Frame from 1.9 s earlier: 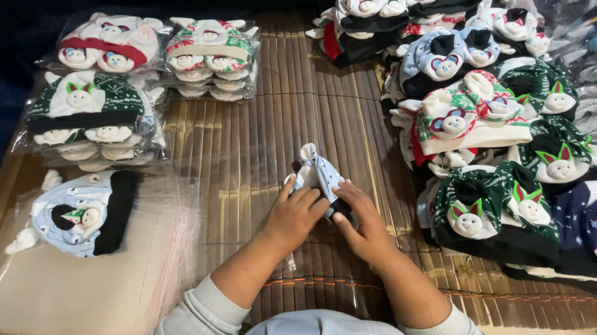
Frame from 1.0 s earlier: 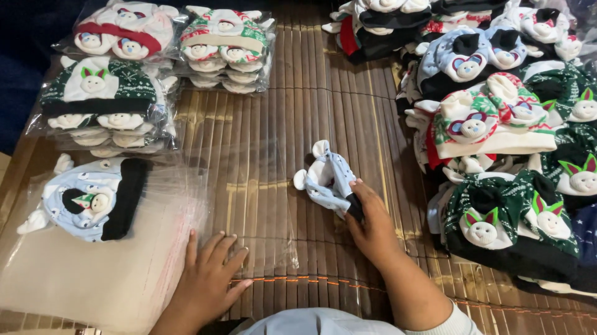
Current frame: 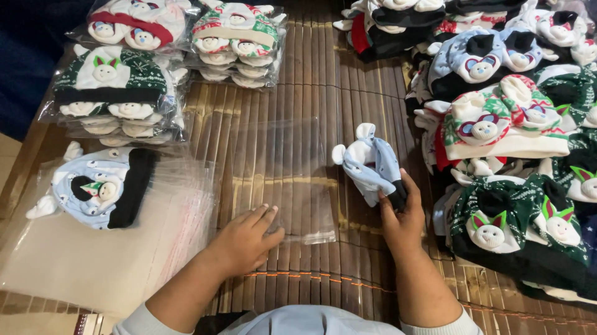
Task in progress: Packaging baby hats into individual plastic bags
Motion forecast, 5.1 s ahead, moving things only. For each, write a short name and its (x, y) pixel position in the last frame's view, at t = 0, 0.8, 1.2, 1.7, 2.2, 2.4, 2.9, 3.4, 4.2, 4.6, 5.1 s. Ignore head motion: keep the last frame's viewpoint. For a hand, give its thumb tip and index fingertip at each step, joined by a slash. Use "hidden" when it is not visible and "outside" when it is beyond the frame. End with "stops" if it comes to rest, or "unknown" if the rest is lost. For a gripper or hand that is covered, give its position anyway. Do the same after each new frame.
light blue baby hat set with round white ears: (372, 167) (372, 167) (381, 166) (343, 240) (352, 221) (349, 213) (338, 200) (327, 204) (322, 180) (316, 165) (309, 160)
clear plastic bag: (282, 181) (286, 167) (288, 159) (288, 155) (291, 156) (288, 157) (280, 161) (283, 171) (304, 170) (310, 172) (303, 170)
left hand: (268, 252)/(283, 228) (285, 220)/(289, 214) (286, 216)/(296, 198) (294, 219)/(301, 194) (302, 219)/(307, 199) (300, 220)/(308, 197) (323, 222)/(339, 202) (317, 214)/(319, 203) (357, 233)/(357, 219) (358, 239)/(360, 229) (349, 230)/(350, 220)
right hand: (379, 193)/(404, 170) (378, 188)/(402, 167) (390, 192)/(417, 169) (375, 265)/(372, 227) (372, 245)/(378, 212) (365, 242)/(376, 211) (353, 240)/(367, 211) (345, 247)/(349, 218) (338, 217)/(346, 190) (343, 209)/(337, 178) (306, 193)/(341, 165)

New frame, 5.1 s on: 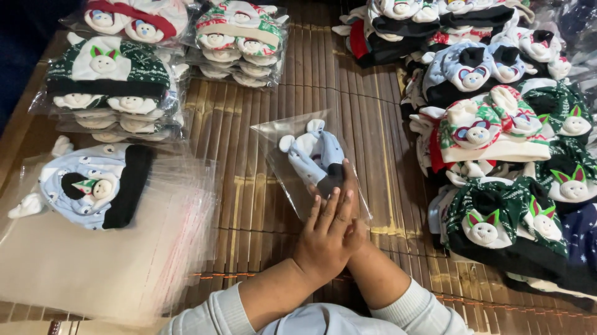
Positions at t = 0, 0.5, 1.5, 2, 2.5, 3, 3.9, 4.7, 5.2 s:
light blue baby hat set with round white ears: (315, 158) (315, 163) (318, 166) (320, 166) (318, 166) (310, 157) (299, 150) (310, 171) (310, 174)
clear plastic bag: (311, 167) (315, 171) (318, 171) (319, 171) (318, 172) (311, 167) (302, 164) (312, 185) (312, 190)
left hand: (354, 226)/(356, 217) (352, 228)/(351, 219) (350, 227)/(347, 219) (349, 233)/(349, 224) (348, 234)/(349, 225) (339, 226)/(340, 218) (313, 224)/(322, 201) (311, 246)/(306, 215) (282, 199)/(263, 177)
right hand: (312, 190)/(346, 164) (325, 196)/(344, 165) (319, 222)/(321, 194) (320, 221)/(313, 191) (311, 209)/(303, 186) (297, 198)/(296, 171) (300, 195)/(300, 164) (328, 282)/(317, 266) (353, 186)/(352, 183)

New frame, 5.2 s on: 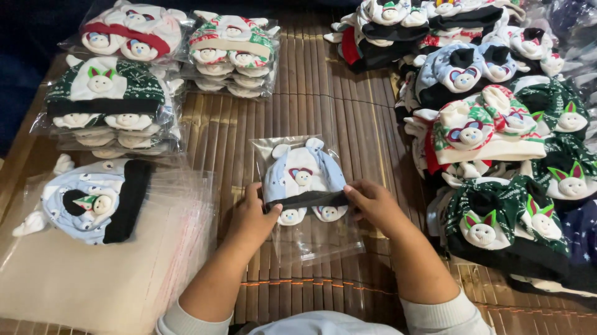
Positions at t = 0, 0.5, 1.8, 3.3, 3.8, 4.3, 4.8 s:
light blue baby hat set with round white ears: (305, 181) (308, 179) (316, 175) stops
clear plastic bag: (308, 196) (309, 197) (317, 194) (320, 196) stops
left hand: (278, 207)/(259, 186) (277, 210)/(265, 187) (283, 208)/(272, 183) (327, 177)/(315, 145) (324, 178)/(312, 145) stops
right hand: (348, 190)/(347, 187) (349, 208)/(347, 195) (356, 206)/(358, 190) (330, 172)/(331, 144) (325, 172)/(327, 146) stops

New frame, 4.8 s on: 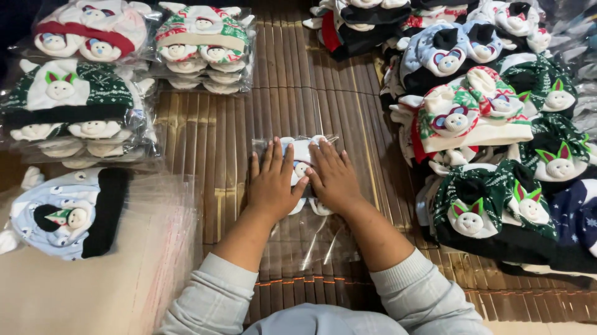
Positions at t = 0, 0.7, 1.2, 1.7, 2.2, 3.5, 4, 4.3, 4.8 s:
left hand: (307, 180)/(290, 146) (297, 174)/(294, 147) (294, 172)/(294, 146) (254, 220)/(242, 195) (256, 223)/(247, 194) (261, 229)/(258, 221) (263, 226)/(256, 214) (263, 227)/(254, 209) (257, 216)/(247, 199)
right hand: (307, 171)/(312, 145) (301, 179)/(305, 149) (299, 180)/(310, 146) (354, 213)/(353, 210) (353, 219)/(352, 216) (353, 222)/(353, 220) (355, 223)/(355, 219) (354, 224)/(354, 218) (359, 210)/(357, 206)

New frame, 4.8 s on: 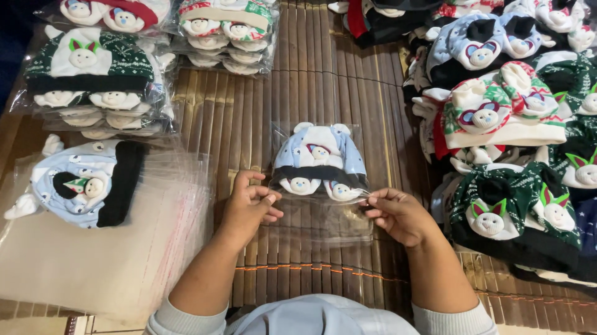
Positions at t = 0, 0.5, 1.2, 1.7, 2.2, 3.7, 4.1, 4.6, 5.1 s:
clear plastic bag: (320, 177) (319, 164) (323, 157) (321, 158) (321, 157) (327, 159) stops
left hand: (270, 198)/(261, 180) (268, 190)/(258, 172) (272, 203)/(282, 177) (273, 185)/(271, 171) (273, 182)/(263, 167) (324, 149)/(323, 123) (325, 148)/(322, 125) (323, 149)/(322, 125) (317, 149)/(320, 124)
right hand: (373, 200)/(371, 195) (377, 198)/(376, 194) (368, 202)/(368, 196) (365, 195)/(370, 196) (367, 191)/(370, 195) (327, 147)/(329, 125) stops

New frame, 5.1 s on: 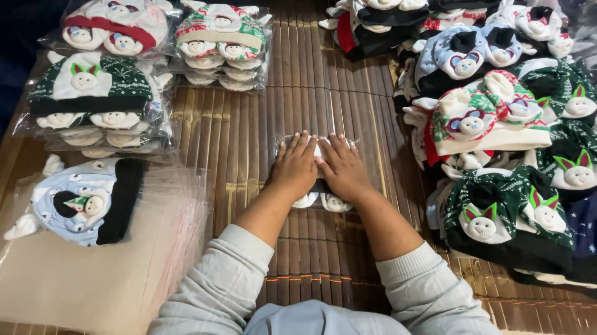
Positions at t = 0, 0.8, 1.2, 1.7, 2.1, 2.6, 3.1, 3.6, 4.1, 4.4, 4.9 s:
light blue baby hat set with round white ears: (319, 173) (315, 175) (315, 171) (314, 173) (320, 174) (315, 192) (312, 201) (308, 197) (233, 125) (233, 128) (223, 128)
clear plastic bag: (319, 173) (317, 175) (317, 171) (316, 173) (321, 174) (315, 192) (312, 201) (308, 198) (233, 126) (233, 129) (224, 129)
left hand: (312, 162)/(314, 137) (280, 147)/(286, 132) (274, 146)/(284, 131) (275, 144)/(286, 133) (277, 190)/(265, 188) (284, 193)/(287, 192) (287, 198)/(282, 191) (278, 195)/(272, 185) (202, 122)/(192, 119) (207, 121)/(190, 99) (239, 163)/(252, 130)
right hand: (318, 161)/(321, 142) (324, 166)/(325, 144) (304, 180)/(307, 153) (298, 217)/(298, 166) (309, 216)/(312, 172) (307, 238)/(304, 198) (308, 217)/(307, 182) (333, 188)/(331, 160) (345, 175)/(339, 166) (343, 176)/(339, 170) (340, 179)/(336, 173)

